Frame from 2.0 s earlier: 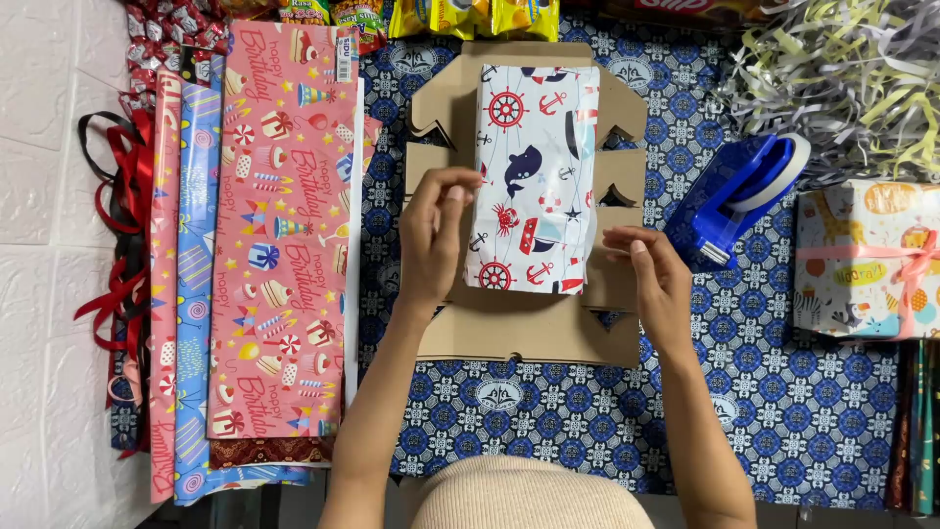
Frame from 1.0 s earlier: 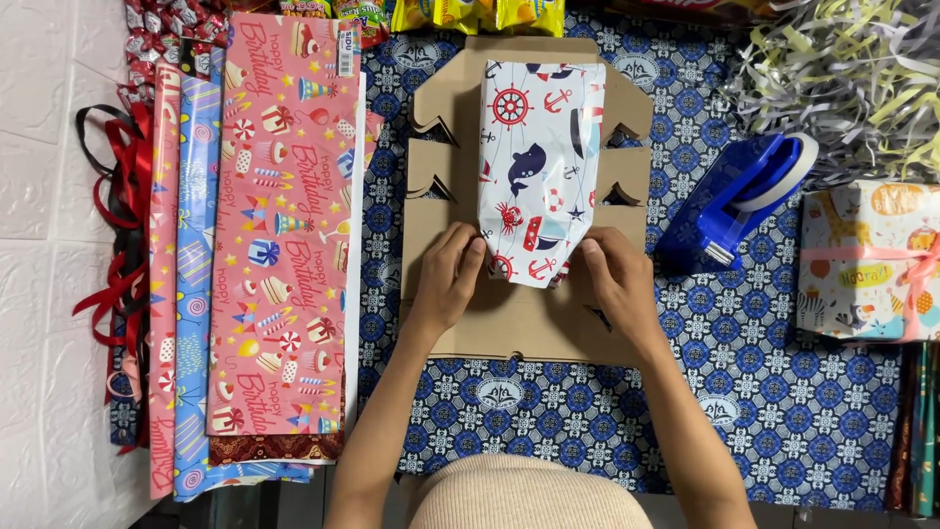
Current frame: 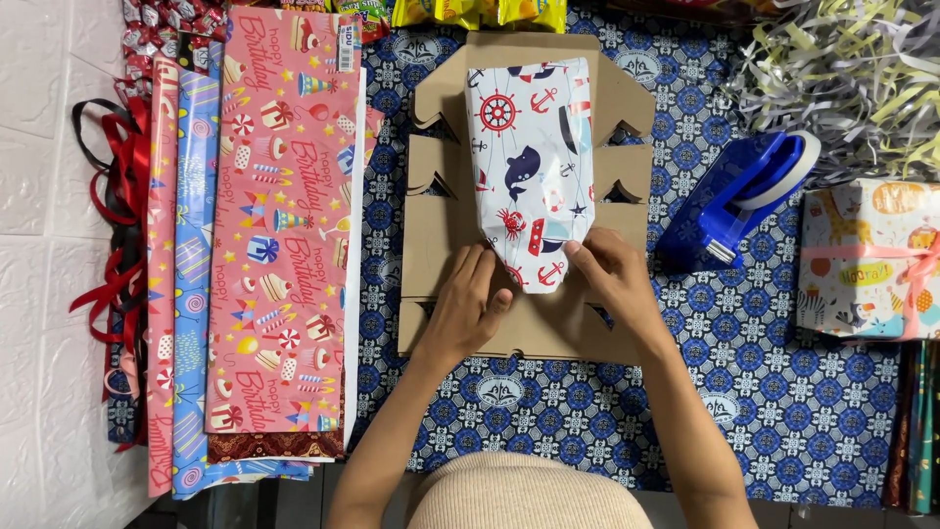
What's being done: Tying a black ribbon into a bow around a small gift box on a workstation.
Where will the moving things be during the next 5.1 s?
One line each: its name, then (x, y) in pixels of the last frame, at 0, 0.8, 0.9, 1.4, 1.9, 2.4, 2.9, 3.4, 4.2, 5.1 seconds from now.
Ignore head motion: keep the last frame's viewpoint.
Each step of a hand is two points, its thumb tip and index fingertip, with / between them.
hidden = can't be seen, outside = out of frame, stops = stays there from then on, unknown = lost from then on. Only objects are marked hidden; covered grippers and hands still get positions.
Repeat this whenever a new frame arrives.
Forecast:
left hand: (509, 297)/(502, 268) (517, 320)/(513, 269) (495, 301)/(514, 248) (506, 321)/(513, 289) (535, 324)/(517, 285) (543, 327)/(517, 286) (559, 306)/(523, 275) (566, 321)/(518, 274) (510, 300)/(511, 258) (512, 277)/(517, 236)
right hand: (564, 237)/(576, 269) (564, 239)/(572, 267) (565, 239)/(569, 266) (555, 240)/(551, 243) (545, 248)/(557, 263) (549, 244)/(559, 264) (549, 246)/(558, 262) (549, 245)/(558, 262) (550, 246)/(558, 258) (548, 255)/(564, 235)

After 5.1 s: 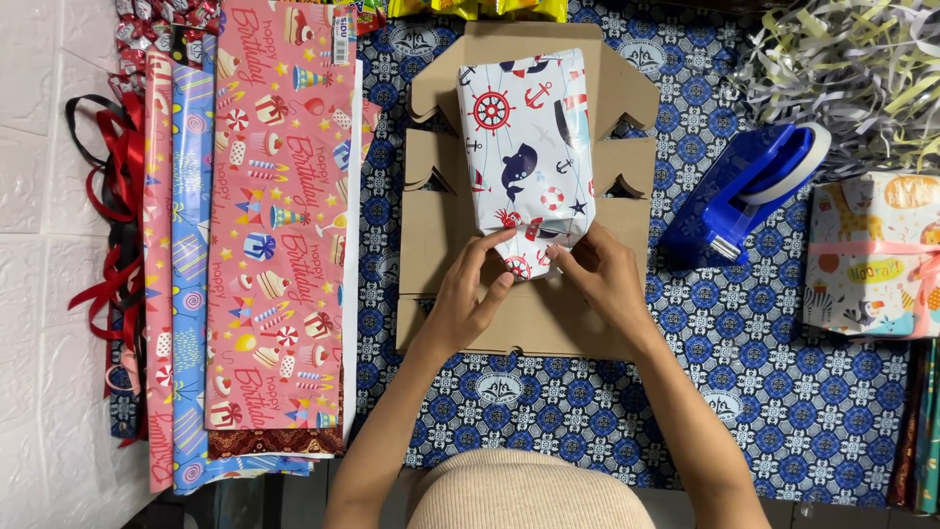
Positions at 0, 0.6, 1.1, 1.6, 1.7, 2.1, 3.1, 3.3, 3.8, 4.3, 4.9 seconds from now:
left hand: (509, 276)/(515, 233) (516, 280)/(515, 238) (508, 268)/(512, 234) (509, 269)/(518, 233) (502, 267)/(518, 235) (497, 252)/(518, 233) (491, 253)/(510, 232) (491, 255)/(509, 235) (496, 265)/(512, 239) stops
right hand: (547, 252)/(563, 231) (555, 245)/(562, 243) (563, 220)/(583, 248) (531, 271)/(522, 268) (525, 267)/(511, 258) (520, 265)/(508, 247) (541, 268)/(530, 258) (596, 232)/(598, 204) (584, 237)/(592, 224) (594, 223)/(588, 195) (587, 223)/(562, 229)

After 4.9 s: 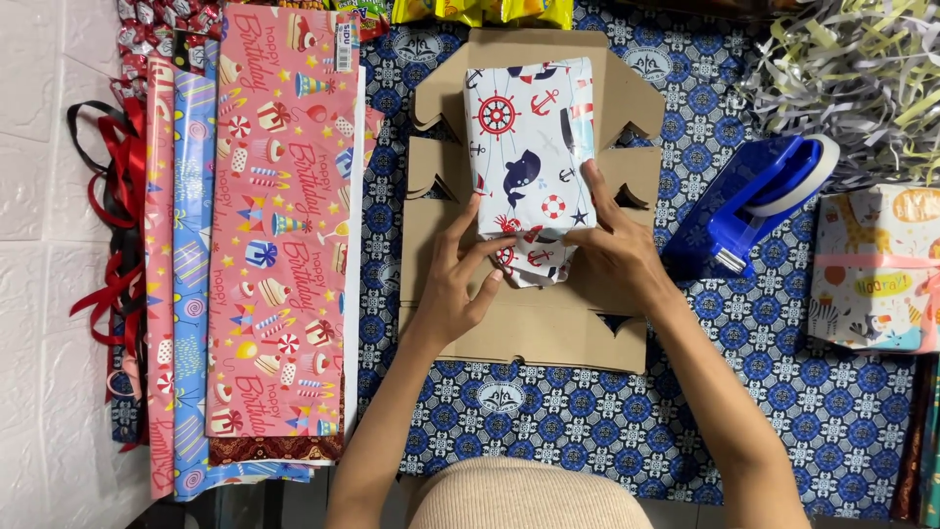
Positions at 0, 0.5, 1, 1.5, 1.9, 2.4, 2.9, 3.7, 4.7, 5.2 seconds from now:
gift box in white nautical wrapping paper: (532, 159) (530, 156) (531, 155) (531, 154) (531, 155) (538, 170) (543, 246) (546, 248) (545, 242) (542, 235)
left hand: (498, 273)/(515, 243) (494, 269)/(511, 243) (516, 269)/(530, 240) (521, 277)/(526, 243) (530, 293)/(525, 240) (525, 296)/(521, 259) (552, 376)/(528, 314) (530, 349)/(526, 280) (549, 322)/(538, 248) (538, 328)/(554, 239)
right hand: (591, 233)/(565, 239) (586, 231)/(554, 241) (585, 234)/(556, 242) (557, 266)/(544, 243) (561, 251)/(550, 244) (561, 260)/(568, 255) (594, 296)/(600, 319) (608, 275)/(590, 264) (577, 252)/(609, 274) (583, 228)/(578, 232)

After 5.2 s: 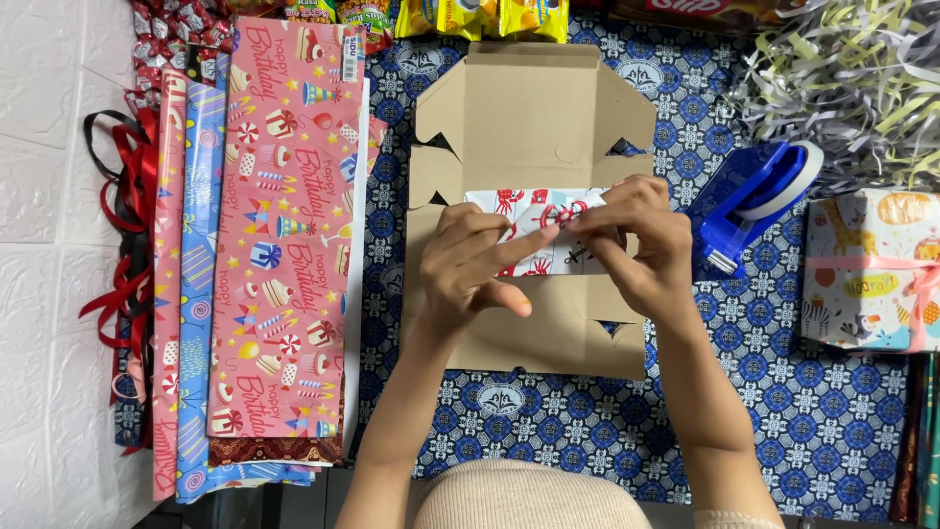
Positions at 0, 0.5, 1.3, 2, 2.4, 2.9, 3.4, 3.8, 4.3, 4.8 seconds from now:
left hand: (535, 320)/(550, 235) (532, 280)/(526, 202) (522, 274)/(524, 203) (516, 280)/(514, 194) (531, 320)/(555, 229) (506, 297)/(525, 187) (479, 281)/(535, 191) (525, 245)/(533, 185) (524, 252)/(546, 201) (518, 265)/(541, 206)
right hand: (578, 226)/(574, 230) (580, 217)/(565, 196) (586, 191)/(575, 177) (585, 199)/(571, 181) (571, 203)/(566, 169) (574, 225)/(558, 174) (527, 272)/(539, 193) (679, 213)/(586, 162) (630, 217)/(571, 184) (643, 234)/(581, 184)

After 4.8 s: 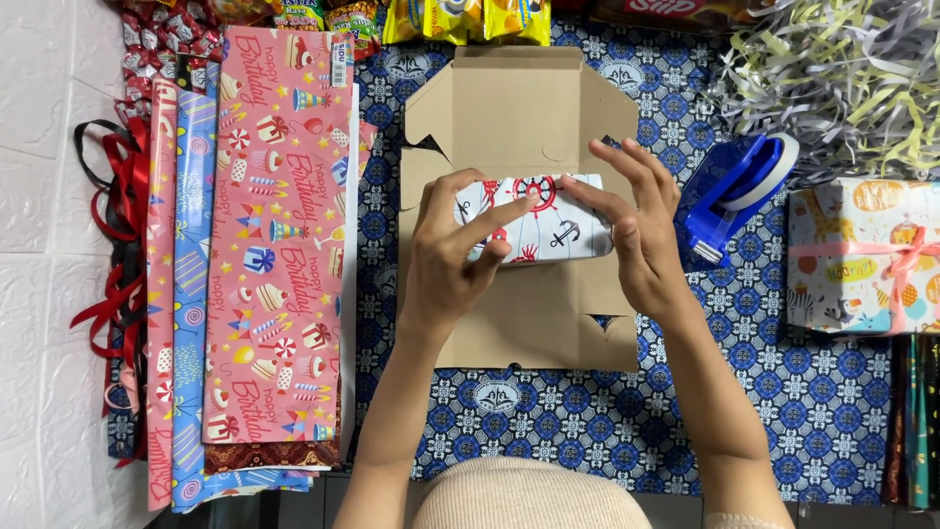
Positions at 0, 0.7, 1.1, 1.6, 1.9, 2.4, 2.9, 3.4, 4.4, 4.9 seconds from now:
left hand: (507, 255)/(528, 199) (507, 275)/(523, 192) (508, 282)/(522, 190) (505, 279)/(524, 191) (505, 278)/(522, 189) (504, 275)/(524, 190) stops
right hand: (627, 221)/(566, 178) (740, 236)/(722, 237) (751, 227)/(740, 244) (693, 268)/(683, 279) (680, 267)/(675, 284) (668, 269)/(659, 265) (530, 175)/(527, 178) (532, 168)/(530, 169) (531, 175)/(532, 172) (525, 183)/(526, 175)

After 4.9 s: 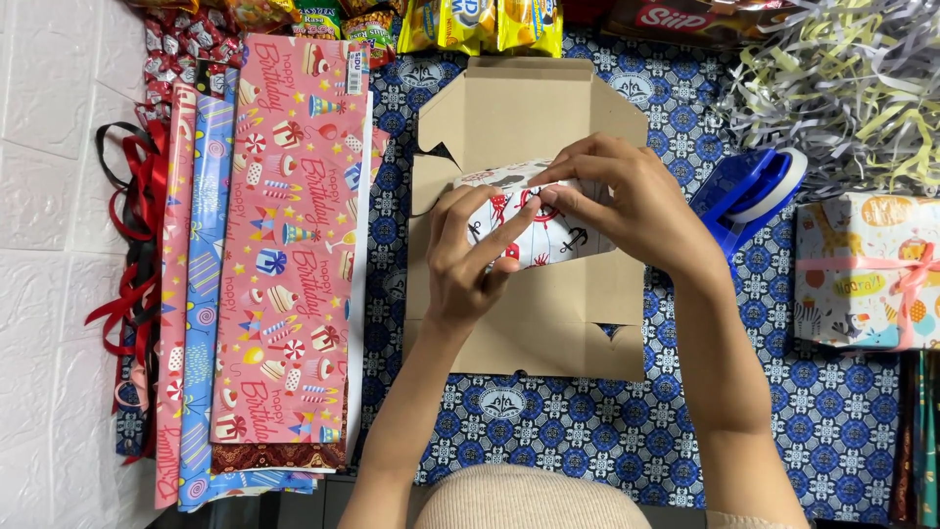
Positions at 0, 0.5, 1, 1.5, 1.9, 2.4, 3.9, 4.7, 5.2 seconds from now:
gift box in white nautical wrapping paper: (535, 216) (534, 222) (562, 168) (513, 211) (521, 210) (523, 207) (532, 209) stops
black ribbon: (115, 175) (115, 175) (115, 175) (115, 175) (115, 175) (115, 175) (115, 175) (126, 148) hidden
left hand: (517, 275)/(538, 202) (451, 275)/(488, 173) (433, 193)/(424, 154) (473, 202)/(449, 182) (501, 209)/(468, 188) (486, 198)/(468, 192) (24, 188)/(92, 144) (130, 147)/(124, 141) unknown
right hand: (540, 193)/(540, 185) (548, 278)/(551, 185) (624, 227)/(594, 213) (536, 316)/(524, 316) (562, 227)/(566, 181) (595, 216)/(568, 173) (624, 235)/(614, 197) (619, 239)/(606, 199) (628, 234)/(613, 194)

